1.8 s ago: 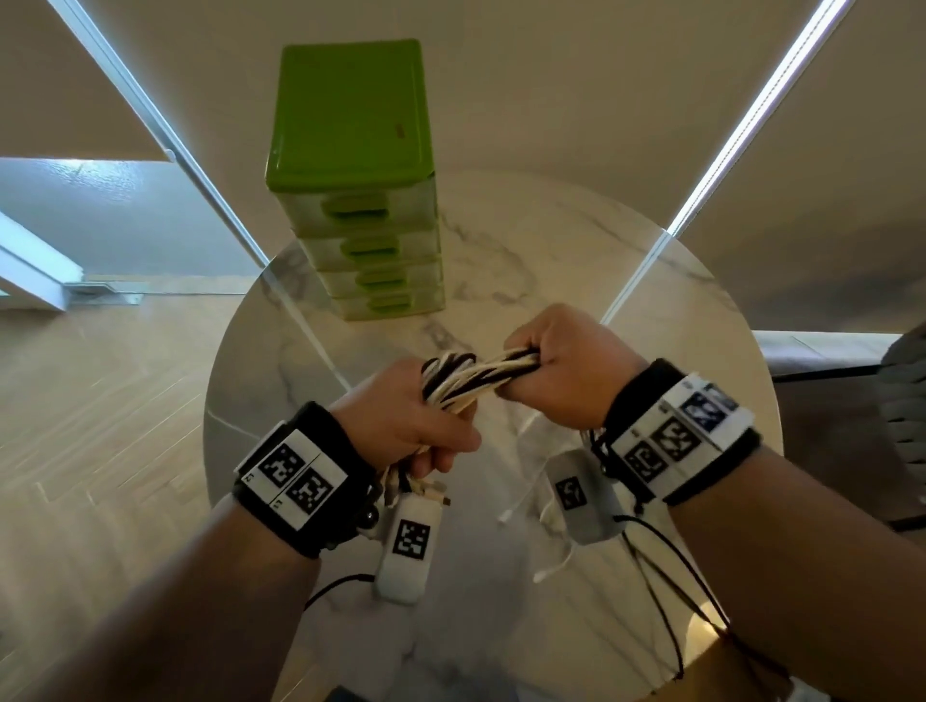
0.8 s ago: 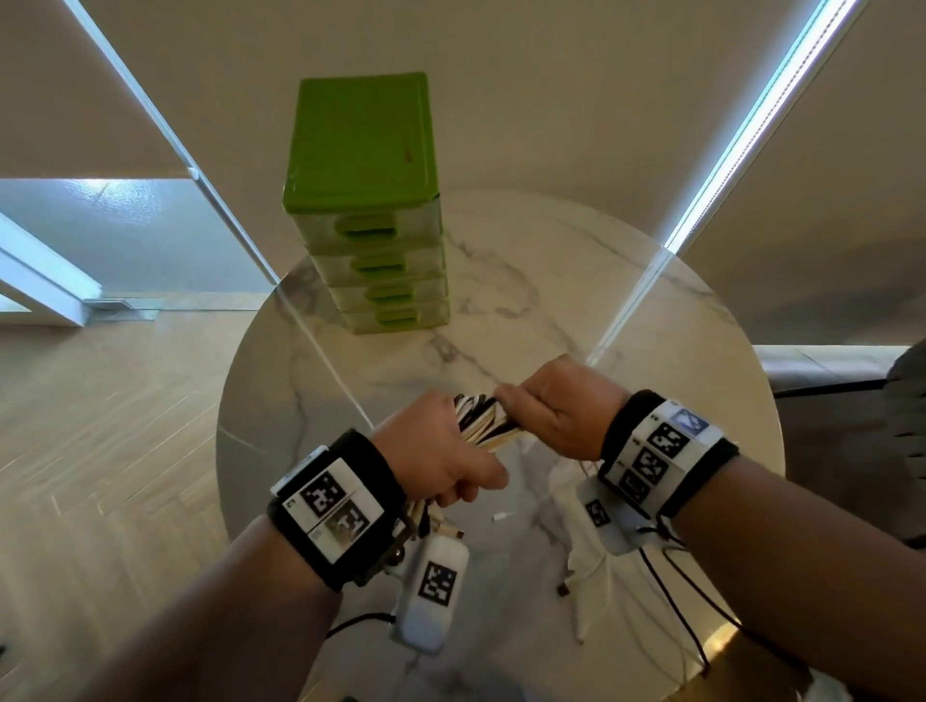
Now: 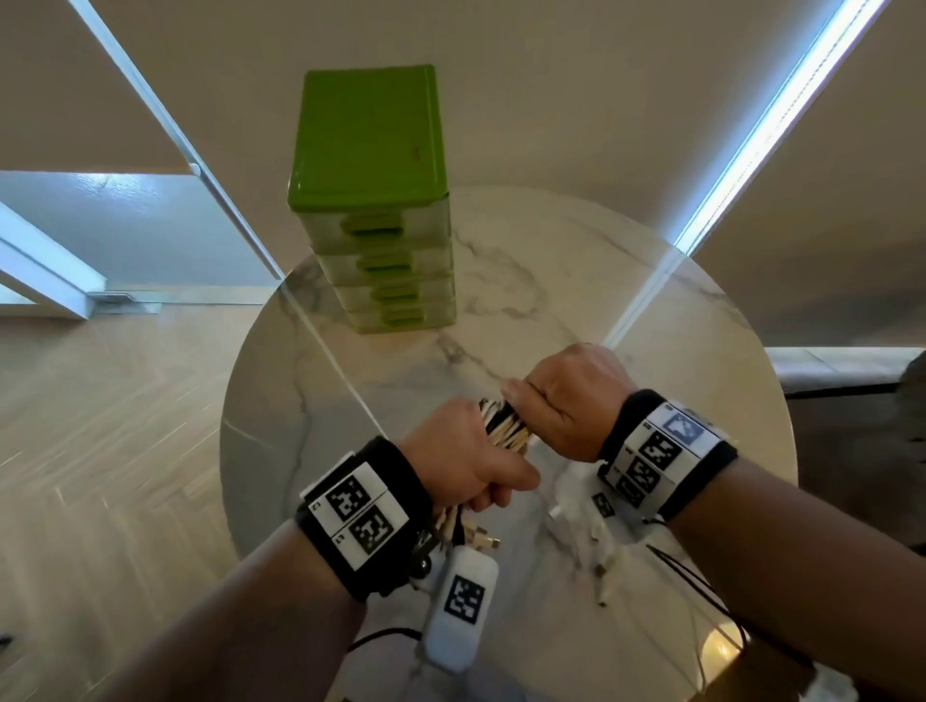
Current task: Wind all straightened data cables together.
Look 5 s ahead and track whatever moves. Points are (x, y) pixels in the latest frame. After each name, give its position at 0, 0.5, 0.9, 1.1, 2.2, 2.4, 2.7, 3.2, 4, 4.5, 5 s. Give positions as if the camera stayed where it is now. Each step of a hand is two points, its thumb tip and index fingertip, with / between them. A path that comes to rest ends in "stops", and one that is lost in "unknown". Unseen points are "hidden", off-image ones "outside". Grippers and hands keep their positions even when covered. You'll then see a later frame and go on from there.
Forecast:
bundle of black and white data cables: (502, 426) (513, 445) (501, 460) (496, 474) (441, 423) (449, 411) (438, 388) (488, 444) (475, 502) (498, 480) (477, 504)
left hand: (525, 481)/(505, 480) (557, 499)/(546, 495) (515, 474)/(511, 494) (515, 457)/(487, 485) (479, 416)/(477, 336) (507, 409)/(465, 326) (493, 403)/(464, 355) (537, 523)/(514, 494) (524, 427)/(525, 506) (508, 544)/(506, 536) (469, 540)/(526, 525)
right hand: (499, 378)/(548, 417) (491, 384)/(547, 413) (494, 355)/(473, 411) (472, 377)/(488, 435) (489, 473)/(459, 453) (493, 493)/(469, 469) (480, 481)/(480, 492) (496, 472)/(509, 500) (502, 470)/(529, 501) (503, 502)/(514, 515) (494, 454)/(484, 445)

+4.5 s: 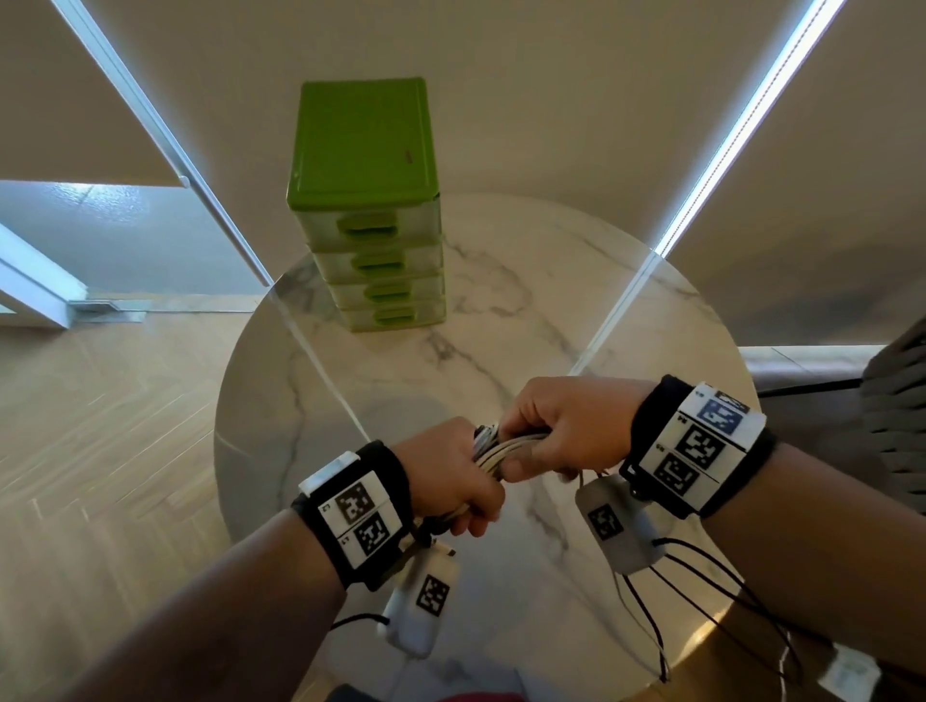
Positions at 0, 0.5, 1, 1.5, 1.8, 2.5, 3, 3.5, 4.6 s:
bundle of black and white data cables: (489, 454) (470, 473) (481, 480) (479, 464) (486, 459) (471, 475) (470, 446) (425, 401) (468, 485)
left hand: (499, 513)/(497, 508) (463, 503)/(516, 492) (477, 484)/(514, 483) (486, 471)/(544, 458) (487, 496)/(527, 481) (474, 480)/(524, 474) (471, 435)/(521, 406) (469, 406)/(454, 348) (471, 492)/(491, 494)
right hand: (494, 472)/(504, 483) (485, 428)/(475, 422) (465, 368)/(506, 419) (486, 363)/(518, 402) (492, 402)/(519, 421) (479, 382)/(496, 436) (476, 343)/(464, 395) (465, 481)/(463, 493) (464, 412)/(471, 385)

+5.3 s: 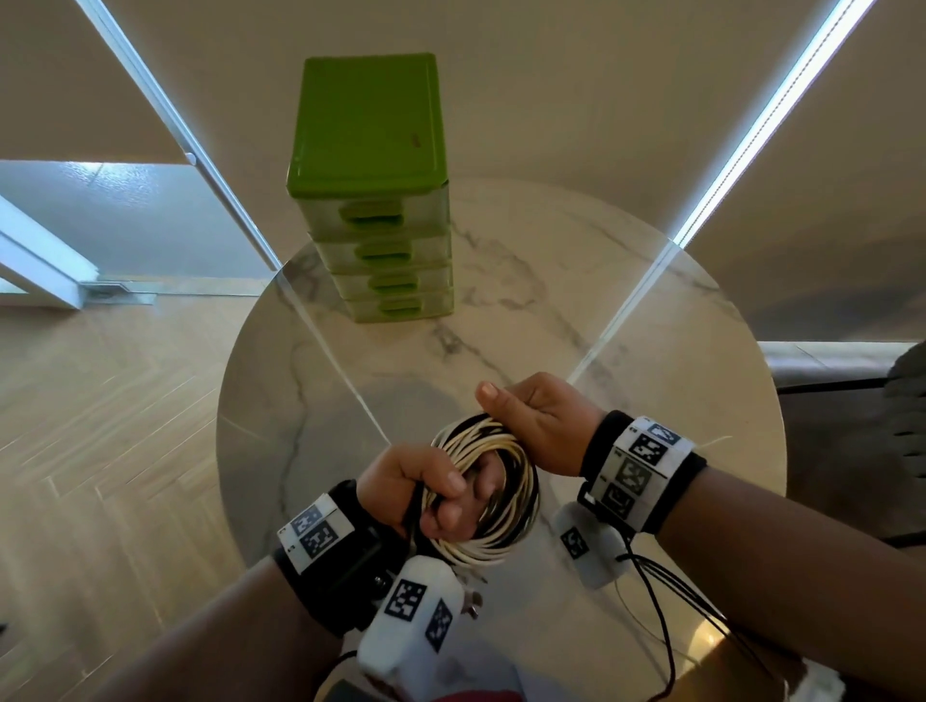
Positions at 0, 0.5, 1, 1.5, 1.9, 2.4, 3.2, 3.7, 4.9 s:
bundle of black and white data cables: (479, 489) (492, 455) (439, 407) (455, 433) (470, 481) (481, 474) (462, 475) (464, 479) (422, 414)
left hand: (476, 481)/(502, 483) (492, 427)/(536, 405) (474, 379)/(485, 374) (519, 406)/(481, 454) (505, 493)/(498, 492) (484, 490)/(529, 483) (465, 473)/(484, 478) (468, 478)/(484, 473) (471, 409)/(445, 366)
right hand: (480, 387)/(527, 441) (488, 372)/(475, 409) (474, 474)/(469, 497) (470, 490)/(464, 494) (471, 428)/(495, 435) (497, 387)/(501, 403) (490, 486)/(433, 387) (448, 423)/(463, 437) (475, 476)/(448, 479)

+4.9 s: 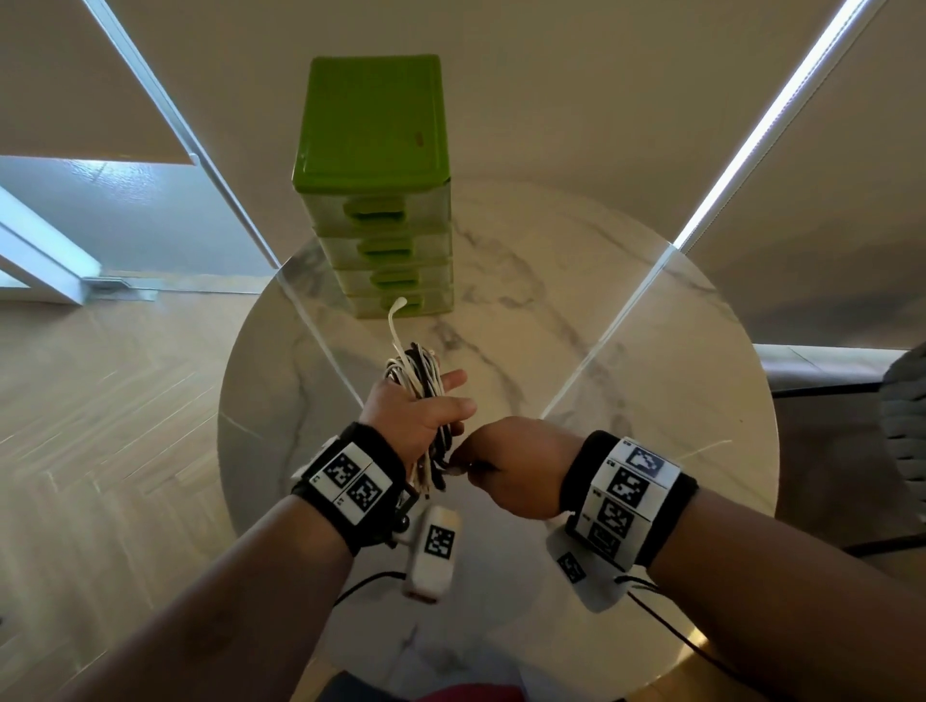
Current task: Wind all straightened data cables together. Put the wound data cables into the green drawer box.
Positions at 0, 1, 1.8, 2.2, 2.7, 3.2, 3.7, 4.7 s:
bundle of black and white data cables: (421, 405) (460, 452) (451, 444) (456, 445) (478, 414) (453, 405) (451, 376) (496, 346)
left hand: (469, 401)/(445, 359) (473, 470)/(486, 465) (453, 448)/(472, 444) (458, 430)/(486, 433) (472, 414)/(474, 415) (451, 370)/(452, 389) (451, 346)/(442, 369) (383, 303)/(455, 324)
right hand: (472, 466)/(446, 470) (481, 366)/(500, 377) (448, 382)/(433, 388) (427, 404)/(424, 377) (449, 370)/(461, 358) (455, 346)/(450, 338) (448, 326)/(440, 311) (468, 305)/(468, 309)

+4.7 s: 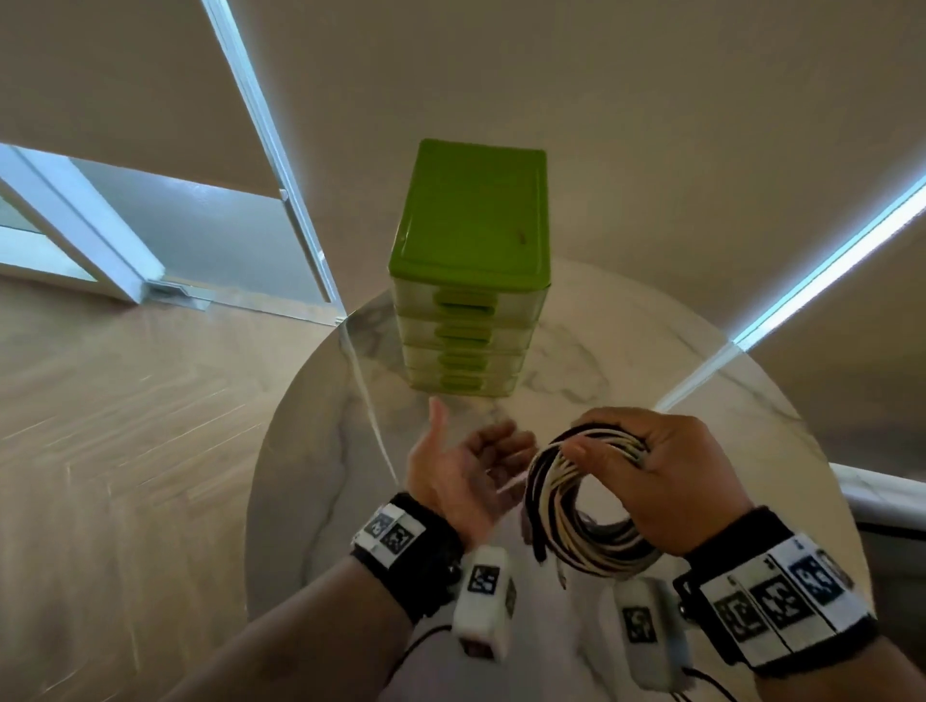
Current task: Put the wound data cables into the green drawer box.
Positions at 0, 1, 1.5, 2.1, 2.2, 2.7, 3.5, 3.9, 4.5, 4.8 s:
bundle of black and white data cables: (596, 499) (641, 524) (597, 499) (529, 465) (504, 453) (466, 415) (451, 423) (454, 418) (461, 420) (461, 424)
translucent drawer with green handle: (462, 382) (456, 412) (453, 448) (455, 467) stops
left hand: (457, 401)/(527, 431) (458, 427)/(461, 441) (449, 487)/(454, 496) (428, 505)/(426, 539) (399, 460)/(394, 501) (449, 396)/(453, 402) (478, 457)/(448, 384) (478, 461)/(440, 388) (466, 444)/(451, 390) (455, 442)/(442, 429)
right hand: (566, 441)/(567, 448) (630, 464)/(627, 462) (590, 438)/(588, 440) (536, 398)/(530, 409) (514, 383)/(507, 399) (480, 362)/(480, 384) (470, 389)/(481, 406) (475, 409)/(491, 402) (495, 413)/(500, 424) (493, 418)/(498, 429)

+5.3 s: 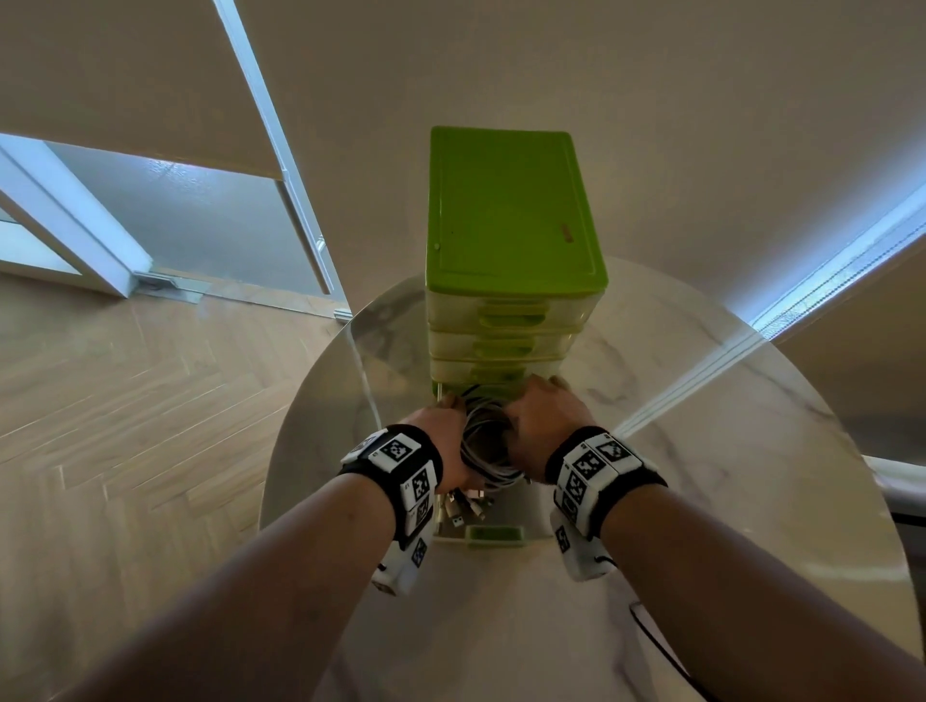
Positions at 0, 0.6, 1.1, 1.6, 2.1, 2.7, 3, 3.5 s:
bundle of black and white data cables: (486, 440) (477, 431) (485, 420) (484, 419) (492, 415) (492, 415) (492, 415) hidden
translucent drawer with green handle: (495, 488) (495, 488) (495, 488) (495, 488) (495, 488) (489, 467) (487, 443) (484, 397)
left hand: (506, 483)/(480, 441) (456, 465)/(461, 387) (438, 474)/(460, 381) (447, 469)/(454, 383) (455, 209)/(438, 160) (458, 302)/(517, 217) stops
right hand: (501, 428)/(515, 421) (477, 459)/(489, 406) (520, 432)/(519, 427) (519, 431)/(522, 428) (497, 497)/(515, 440) (516, 515)/(510, 513) (509, 470)/(504, 472) (505, 404)/(515, 424)

